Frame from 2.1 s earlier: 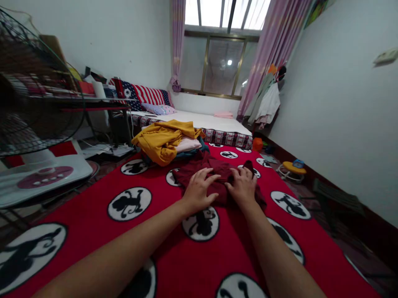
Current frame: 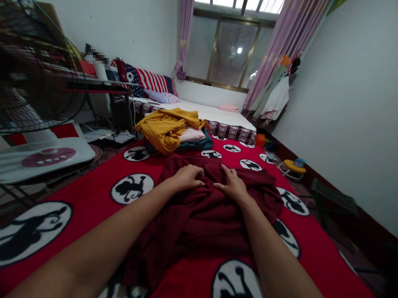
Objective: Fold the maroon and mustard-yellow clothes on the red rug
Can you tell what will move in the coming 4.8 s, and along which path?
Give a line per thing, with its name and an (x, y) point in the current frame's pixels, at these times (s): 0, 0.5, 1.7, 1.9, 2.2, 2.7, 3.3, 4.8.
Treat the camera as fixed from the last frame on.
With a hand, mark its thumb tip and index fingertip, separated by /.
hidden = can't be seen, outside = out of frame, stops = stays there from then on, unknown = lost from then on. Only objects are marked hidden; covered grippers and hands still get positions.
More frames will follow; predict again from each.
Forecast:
maroon sweatshirt: (208, 211) (203, 200) (206, 202) (208, 201) (204, 201) (207, 205) (212, 208) (216, 193)
left hand: (204, 185)/(203, 179) (177, 142)/(178, 140) (210, 178)/(213, 170) (191, 162)/(193, 156) (180, 167)/(182, 155) (203, 166)/(201, 166) (185, 197)/(188, 195) (197, 174)/(192, 167)
right hand: (215, 184)/(221, 166) (269, 165)/(278, 155) (261, 166)/(279, 159) (270, 165)/(286, 151) (231, 190)/(222, 180) (252, 159)/(256, 160) (242, 192)/(244, 193) (255, 179)/(254, 176)

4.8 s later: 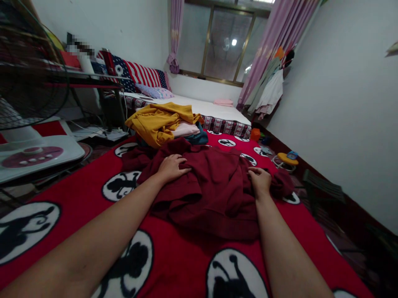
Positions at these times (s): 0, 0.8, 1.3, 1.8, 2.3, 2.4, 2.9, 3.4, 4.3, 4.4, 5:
maroon sweatshirt: (211, 186) (211, 187) (205, 182) (211, 184) (203, 179) (202, 174) (208, 179) (211, 176) (212, 175) (213, 174) (209, 179)
left hand: (191, 169)/(187, 162) (191, 167)/(189, 164) (140, 139)/(141, 133) (196, 160)/(198, 157) (179, 164)/(188, 160) (177, 163)/(185, 158) (175, 163)/(180, 157) (185, 164)/(181, 156) (159, 164)/(179, 159) (154, 163)/(174, 160) (148, 179)/(168, 176)
right hand: (249, 171)/(248, 169) (243, 170)/(247, 165) (241, 174)/(244, 169) (272, 160)/(278, 154) (214, 204)/(209, 189) (212, 208)/(203, 189) (252, 205)/(247, 193) (269, 154)/(265, 146) (268, 204)/(250, 197) (269, 204)/(253, 197) (275, 211)/(259, 206)

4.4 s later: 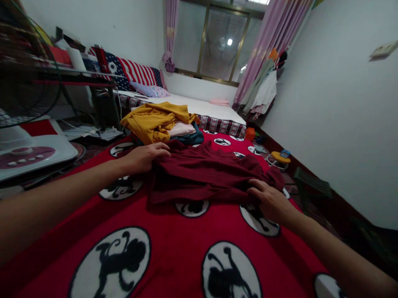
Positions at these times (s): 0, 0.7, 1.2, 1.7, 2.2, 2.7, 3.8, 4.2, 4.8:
maroon sweatshirt: (208, 172) (205, 178) (206, 184) (206, 201) (210, 199) (212, 204) (215, 206) (215, 205) (210, 201)
left hand: (151, 162)/(170, 159) (144, 178)/(164, 175) (122, 172)/(145, 177) (143, 210)/(154, 211) (191, 156)/(191, 146) (193, 154)/(191, 147) (192, 155)/(194, 152) (192, 155)/(195, 152) (192, 154)/(192, 148)
right hand: (261, 200)/(246, 193) (267, 206)/(252, 202) (300, 218)/(306, 228) unknown

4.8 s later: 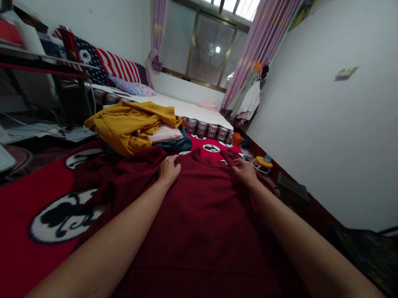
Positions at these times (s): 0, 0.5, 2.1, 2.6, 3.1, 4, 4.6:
maroon sweatshirt: (199, 219) (199, 220) (196, 199) (202, 217) (200, 226) (195, 214) (194, 215)
left hand: (178, 164)/(179, 156) (183, 166)/(180, 163) (101, 206)/(125, 214) (75, 232)/(98, 234) (172, 226)/(182, 204) (188, 166)/(187, 160) (185, 165)/(179, 153)
right hand: (233, 167)/(233, 162) (222, 173)/(225, 174) (295, 243)/(277, 236) unknown

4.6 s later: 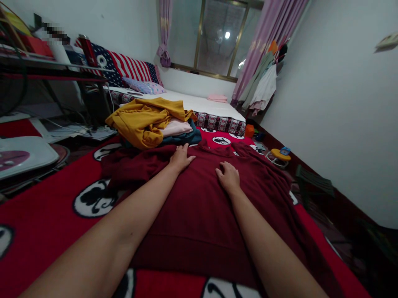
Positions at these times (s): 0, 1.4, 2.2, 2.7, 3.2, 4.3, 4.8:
maroon sweatshirt: (205, 203) (204, 203) (211, 191) (212, 188) (214, 188) (218, 196) (220, 204)
left hand: (195, 156)/(189, 145) (165, 249)/(168, 252) (183, 173)/(184, 172) (191, 186)/(197, 190) (187, 189)/(193, 185) (156, 199)/(159, 210) (161, 210)/(166, 210)
right hand: (217, 169)/(219, 164) (210, 183)/(208, 180) (233, 209)/(227, 204) (224, 214)/(212, 213) (223, 206)/(222, 196) (296, 261)/(277, 254) (281, 247)/(280, 240)

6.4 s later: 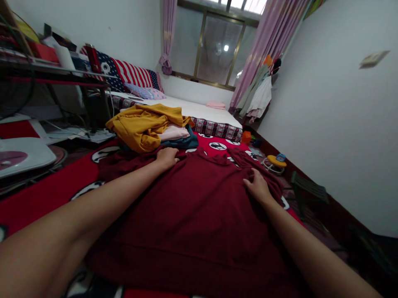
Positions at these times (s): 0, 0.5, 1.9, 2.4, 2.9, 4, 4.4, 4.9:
maroon sweatshirt: (202, 211) (201, 213) (194, 204) (191, 203) hidden (205, 213) (219, 213) (218, 209)
left hand: (180, 159)/(179, 155) (180, 148)/(180, 150) (186, 183)/(185, 170) (130, 163)/(121, 152) unknown
right hand: (244, 178)/(250, 169) (246, 177)/(247, 176) (205, 178)/(205, 172) (209, 175)/(208, 168) (218, 156)/(221, 146) (215, 163)/(211, 160) (233, 170)/(231, 163) (230, 176)/(232, 171)

